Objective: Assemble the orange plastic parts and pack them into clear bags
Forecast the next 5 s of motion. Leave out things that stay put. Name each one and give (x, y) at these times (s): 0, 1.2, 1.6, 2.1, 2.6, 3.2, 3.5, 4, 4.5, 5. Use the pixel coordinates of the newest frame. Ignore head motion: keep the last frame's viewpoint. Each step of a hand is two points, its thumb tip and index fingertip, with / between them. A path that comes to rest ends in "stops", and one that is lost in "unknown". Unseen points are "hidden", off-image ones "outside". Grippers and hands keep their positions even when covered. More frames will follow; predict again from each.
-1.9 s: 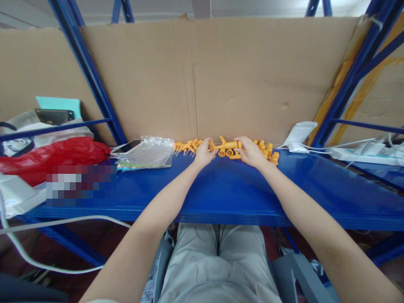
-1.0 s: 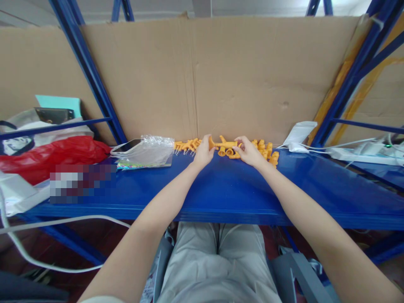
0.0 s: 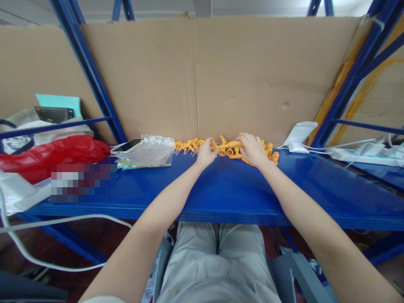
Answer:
orange T-shaped plastic handle: (215, 147) (218, 156) (219, 156) (220, 154) (220, 155) (220, 154) (220, 156) stops
orange plastic socket piece: (234, 145) (238, 146) (237, 147) (237, 153) (237, 155) (237, 154) (237, 154) (238, 154) hidden hidden
left hand: (217, 150)/(214, 139) (227, 156)/(223, 156) (224, 157)/(222, 157) (219, 158)/(216, 148) (220, 158)/(217, 148) (221, 158)/(217, 148) (221, 158)/(217, 149) (223, 160)/(219, 157) (221, 160)/(216, 162) (217, 161)/(213, 157)
right hand: (242, 146)/(234, 140) (245, 145)/(236, 140) (244, 148)/(236, 143) (233, 156)/(230, 152) (232, 157)/(229, 154) (232, 155)/(230, 154) (233, 155)/(231, 153) (234, 154)/(231, 153) (244, 151)/(238, 150) (250, 145)/(251, 142)

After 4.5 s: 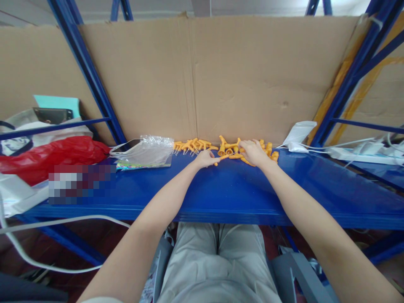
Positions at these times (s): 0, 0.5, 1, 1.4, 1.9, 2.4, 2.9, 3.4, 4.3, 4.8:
orange T-shaped plastic handle: (219, 159) (218, 158) (218, 157) (217, 157) (217, 154) (220, 148) (227, 141) (231, 141) (227, 147) (213, 137)
left hand: (220, 160)/(216, 162) (217, 161)/(212, 157) (217, 160)/(212, 154) (217, 160)/(213, 153) (217, 158)/(214, 148) (217, 152)/(221, 140) (219, 149)/(223, 137) (233, 163)/(231, 158) (232, 158)/(232, 157) (217, 141)/(218, 142)
right hand: (243, 151)/(237, 149) (250, 145)/(250, 142) (258, 158)/(254, 156) (262, 156)/(258, 155) (242, 150)/(239, 149) (230, 158)/(229, 161) (226, 156)/(231, 160) (227, 154)/(230, 157) (226, 151)/(230, 155) (232, 152)/(232, 156)

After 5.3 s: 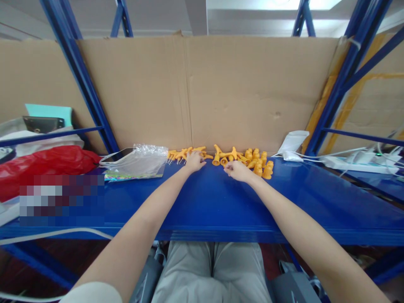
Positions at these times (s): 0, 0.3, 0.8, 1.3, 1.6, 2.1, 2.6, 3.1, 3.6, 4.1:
orange T-shaped plastic handle: (217, 151) (217, 151) (218, 151) (216, 152) (210, 157) (208, 157) (206, 156) (206, 155) (209, 156) (209, 157)
orange plastic socket piece: (216, 161) (216, 161) (218, 161) (223, 158) (224, 165) (222, 159) (221, 158) (222, 157) (223, 160) (225, 159)
left hand: (205, 163)/(205, 162) (203, 163)/(209, 157) (217, 164)/(220, 160) (218, 155)/(217, 151) (223, 169)/(227, 165) (208, 161)/(210, 151) (204, 158)/(205, 145) (204, 157)/(206, 144) (207, 156)/(211, 143) (207, 159)/(210, 145)
right hand: (225, 170)/(224, 174) (225, 172)/(224, 176) (225, 172)/(223, 176) (221, 157)/(217, 161) (222, 155)/(219, 162) (221, 158)/(223, 159) (224, 154)/(227, 160) (224, 154)/(228, 157) (220, 159)/(223, 162) (220, 160)/(220, 160)

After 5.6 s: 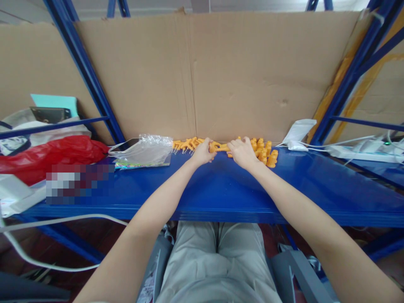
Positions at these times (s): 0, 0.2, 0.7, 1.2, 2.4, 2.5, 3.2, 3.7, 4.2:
orange T-shaped plastic handle: (214, 147) (213, 151) (213, 155) (214, 156) (215, 150) (214, 152) (214, 159) (214, 157) (211, 153)
left hand: (215, 153)/(214, 143) (217, 156)/(214, 146) (217, 160)/(213, 149) (216, 160)/(213, 150) (212, 153)/(213, 143) (212, 155)/(212, 144) (219, 165)/(214, 164) (219, 163)/(214, 165) (211, 158)/(208, 148)
right hand: (229, 149)/(227, 149) (230, 149)/(227, 150) (228, 151)/(225, 150) (228, 151)/(224, 151) (227, 153)/(225, 151) (227, 154)/(225, 151) (226, 151)/(222, 152) (237, 145)/(236, 143) (244, 151)/(246, 149)

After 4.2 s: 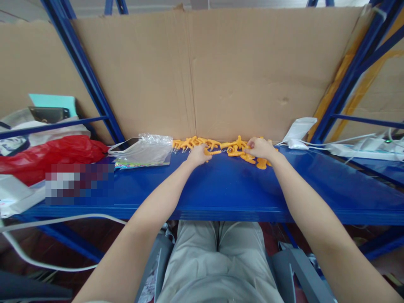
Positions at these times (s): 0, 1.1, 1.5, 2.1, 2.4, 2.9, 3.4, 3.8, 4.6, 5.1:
orange T-shaped plastic handle: (211, 152) (216, 149) (223, 147) (221, 144) (212, 135) (205, 140) (206, 141) hidden hidden hidden
orange T-shaped plastic handle: (237, 142) (237, 142) (237, 142) (237, 142) (237, 142) (237, 142) (237, 142) (237, 142) (216, 121) (208, 137)
orange plastic socket piece: (225, 146) (225, 146) (225, 146) (225, 146) (225, 146) (225, 146) (225, 146) (226, 144) (217, 134) (222, 150)
left hand: (211, 157)/(208, 147) (214, 151)/(219, 144) (228, 157)/(225, 156) (228, 155)/(228, 155) (219, 143)/(218, 143) (207, 150)/(206, 151) (210, 146)/(208, 145) (223, 151)/(226, 143) (218, 137)/(216, 138) (220, 143)/(218, 146)
right hand: (244, 150)/(247, 148) (223, 158)/(226, 162) (222, 155)/(228, 158) (224, 151)/(228, 156) (233, 149)/(231, 154) (237, 156)/(235, 155) (240, 154)/(237, 154) (242, 155)/(237, 154) (235, 155)/(231, 154) (230, 153)/(227, 154)

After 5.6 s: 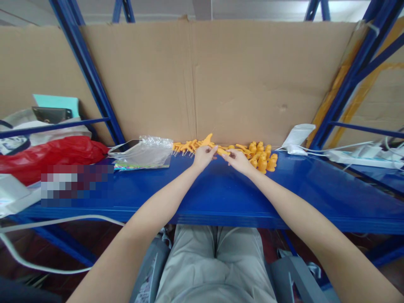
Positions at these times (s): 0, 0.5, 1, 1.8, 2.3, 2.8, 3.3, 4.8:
orange T-shaped plastic handle: (208, 142) (213, 149) (213, 150) (213, 148) (212, 148) (212, 147) (215, 148) (220, 154)
orange plastic socket piece: (223, 152) (227, 153) (227, 153) (227, 151) (228, 149) (227, 151) (229, 154) (230, 159)
left hand: (217, 146)/(216, 153) (211, 153)/(213, 145) (211, 155)/(214, 145) (210, 153)/(211, 141) (211, 152)/(211, 139) (209, 152)/(210, 139) (212, 152)/(215, 138) (216, 157)/(222, 145)
right hand: (220, 152)/(222, 156) (227, 149)/(231, 154) (227, 154)/(229, 153) (226, 150)/(231, 154) (226, 151)/(231, 149) (226, 155)/(228, 150) (224, 155)/(224, 157) (232, 162)/(229, 161)

